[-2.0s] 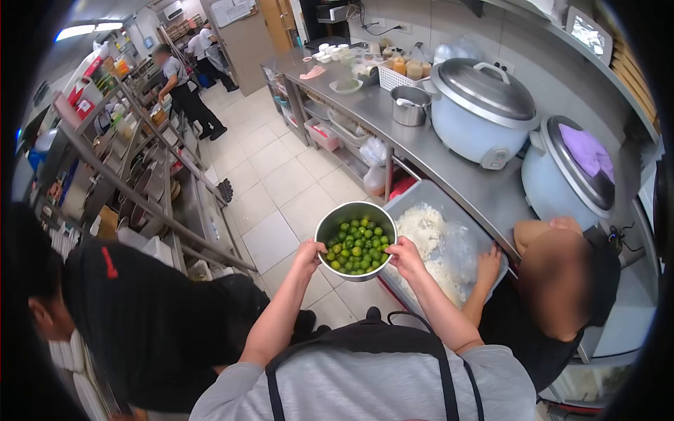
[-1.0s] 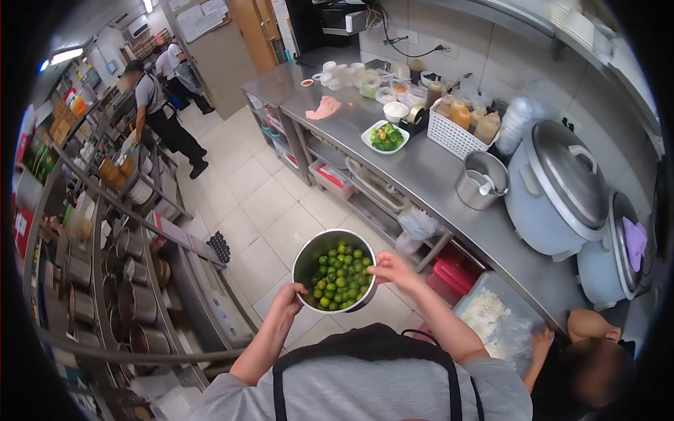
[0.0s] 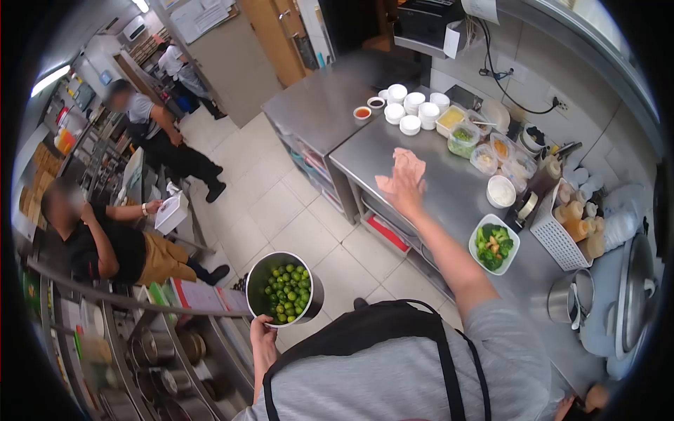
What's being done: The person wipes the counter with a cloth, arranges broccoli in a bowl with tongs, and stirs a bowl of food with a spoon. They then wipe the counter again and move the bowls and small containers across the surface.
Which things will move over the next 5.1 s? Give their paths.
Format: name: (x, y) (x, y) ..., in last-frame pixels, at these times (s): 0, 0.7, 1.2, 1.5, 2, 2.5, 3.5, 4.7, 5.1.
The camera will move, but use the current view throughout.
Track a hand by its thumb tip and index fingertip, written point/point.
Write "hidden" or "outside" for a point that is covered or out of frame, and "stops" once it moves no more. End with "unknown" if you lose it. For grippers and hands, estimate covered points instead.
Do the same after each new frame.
metal pot of green limes: (283, 289) (295, 145) (346, 65) (384, 55) (417, 81) (425, 83) stops
pink cloth: (405, 172) (333, 165) (421, 180) (429, 180) (420, 176) (438, 160) (556, 268) (536, 259) (536, 259)
white bowl of broccoli: (493, 244) (493, 244) (493, 244) (493, 244) (493, 244) (493, 244) (495, 250) (445, 177) (446, 176)
small metal tongs: hidden hidden hidden hidden hidden hidden (588, 310) (602, 310) (504, 181)
left hand: (269, 318)/(267, 310) (270, 164)/(273, 156) (327, 75)/(329, 72) (369, 59)/(364, 57) (403, 77)/(399, 74) (400, 64)/(397, 66) (490, 223)/(494, 223) (420, 173)/(426, 173) (418, 136)/(426, 134)
right hand: (387, 192)/(393, 167) (333, 163)/(332, 145) (416, 165)/(426, 152) (427, 167)/(441, 161) (409, 174)/(427, 164) (420, 159)/(442, 148) (539, 260)/(553, 259) (596, 320)/(595, 317) (521, 181)/(513, 181)

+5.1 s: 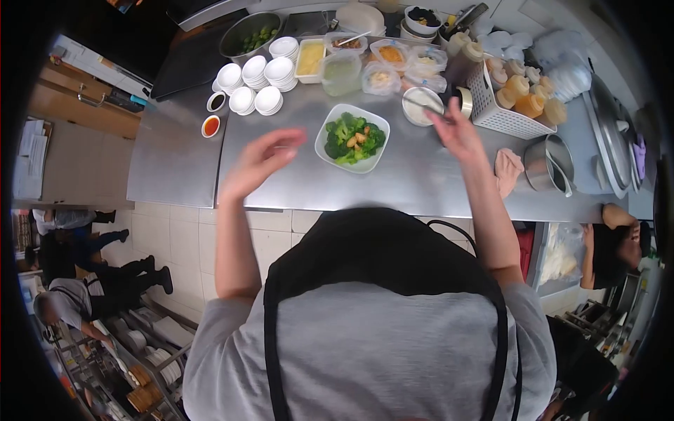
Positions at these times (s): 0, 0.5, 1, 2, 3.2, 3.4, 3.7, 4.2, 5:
small metal tongs: (427, 104) (353, 81) (355, 109) (362, 154) (368, 157) (369, 145) (376, 145) (379, 149) (377, 126)
right hand: (451, 98)/(440, 101) (372, 87)/(361, 88) (368, 110)/(358, 102) (378, 164)/(364, 152) (378, 160)/(377, 153) (381, 148)/(382, 144) (384, 149)/(382, 141) (392, 157)/(385, 145) (389, 132)/(388, 122)

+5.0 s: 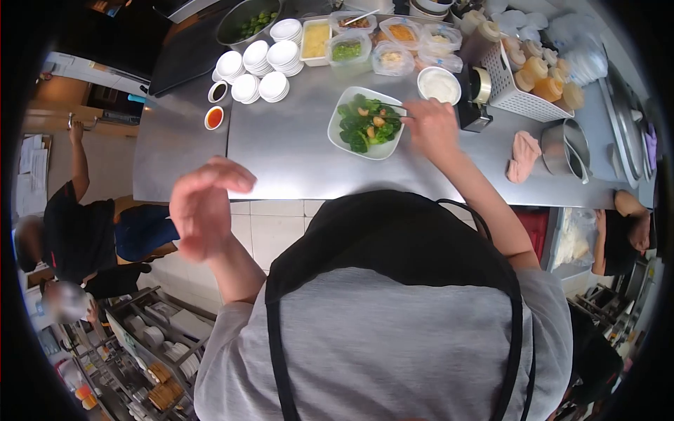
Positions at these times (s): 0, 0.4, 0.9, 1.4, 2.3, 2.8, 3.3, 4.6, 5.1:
small metal tongs: (395, 111) (390, 107) (392, 118) (394, 121) (392, 103) (388, 102) (395, 126) (389, 144) (392, 140)
right hand: (408, 117)/(407, 107) (405, 113)/(403, 105) (409, 121)/(409, 116) (407, 123)/(409, 119) (410, 103)/(411, 101) (409, 106)/(405, 101) (403, 129)/(402, 121) (411, 146)/(404, 134) (409, 135)/(414, 142)

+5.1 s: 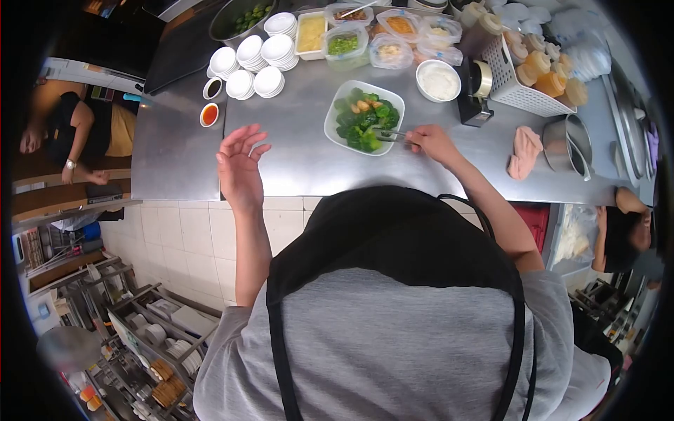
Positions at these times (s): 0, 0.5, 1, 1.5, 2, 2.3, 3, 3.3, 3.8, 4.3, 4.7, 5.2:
small metal tongs: (390, 136) (392, 140) (409, 114) (382, 87) (386, 92) (387, 91) (381, 92) (385, 87) (382, 89) (384, 88) (381, 96) (387, 90)
left hand: (216, 151)/(243, 124) (222, 147)/(245, 126) (238, 140)/(260, 124) (266, 129)/(280, 125) stops
right hand: (408, 131)/(412, 137) (411, 133)/(405, 129) (424, 121)/(422, 112) (399, 88)/(400, 81) (403, 89)/(401, 82) (405, 86)/(403, 83) (397, 90)/(393, 82) (400, 82)/(400, 79) (403, 85)/(398, 81) (398, 83)/(397, 78) (394, 97)/(389, 91) (403, 84)/(403, 81)

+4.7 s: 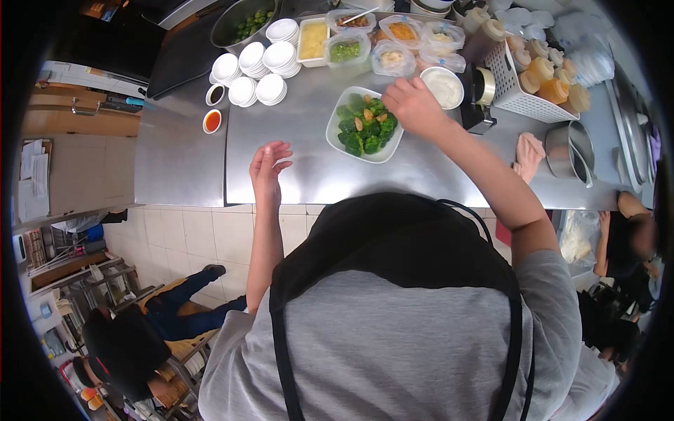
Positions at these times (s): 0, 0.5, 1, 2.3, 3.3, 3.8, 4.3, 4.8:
pink cloth: (529, 155) (529, 155) (529, 155) (529, 155) (527, 155) (428, 140) (391, 93) (395, 114)
white bowl of broccoli: (364, 124) (364, 124) (364, 124) (364, 124) (368, 127) (353, 142) (353, 143) (354, 148)
small metal tongs: (383, 105) (390, 99) (385, 91) (454, 90) hidden hidden hidden hidden
left hand: (267, 143)/(280, 140) (267, 145)/(280, 140) (267, 144)/(280, 140) (280, 141)/(291, 140) (338, 137)/(340, 133) (318, 126)/(326, 118) (321, 127)/(329, 117) (347, 107)/(347, 103)
right hand: (397, 106)/(391, 100) (406, 93)/(406, 90) (400, 86)/(401, 81) (479, 101)/(483, 88) (523, 158)/(526, 158) (419, 113)/(423, 112) (359, 104)/(359, 101) (371, 103)/(373, 97)

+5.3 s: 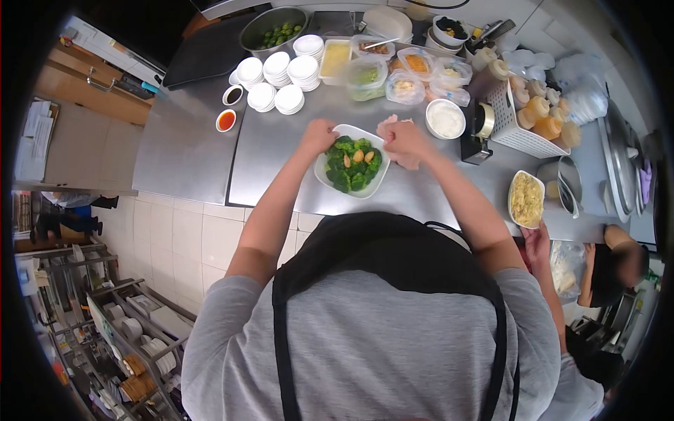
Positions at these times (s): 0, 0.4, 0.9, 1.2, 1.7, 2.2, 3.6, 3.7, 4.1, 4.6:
pink cloth: (398, 142) (404, 132) (400, 179) (398, 182) (423, 162) (400, 151) (347, 125) (341, 174) (431, 172) (526, 261)
white bowl of broccoli: (352, 161) (349, 161) (340, 150) (344, 150) (350, 155) (356, 159) (297, 161) (316, 149) (356, 123) (427, 145)
left hand: (337, 133)/(335, 129) (320, 145)/(314, 147) (311, 162)/(309, 160) (310, 154)/(307, 157) (327, 130)/(327, 124) (333, 135)/(335, 129) (265, 183)/(271, 170) (281, 170)/(287, 159) (329, 143)/(329, 135) (497, 206)/(492, 201)
right hand: (390, 142)/(395, 137) (375, 129)/(381, 130) (404, 175)/(405, 168) (399, 175)/(396, 174) (426, 133)/(420, 126) (362, 119)/(364, 116) (333, 129)/(331, 116) (310, 157)/(302, 144) (424, 190)/(427, 172) (528, 260)/(531, 255)

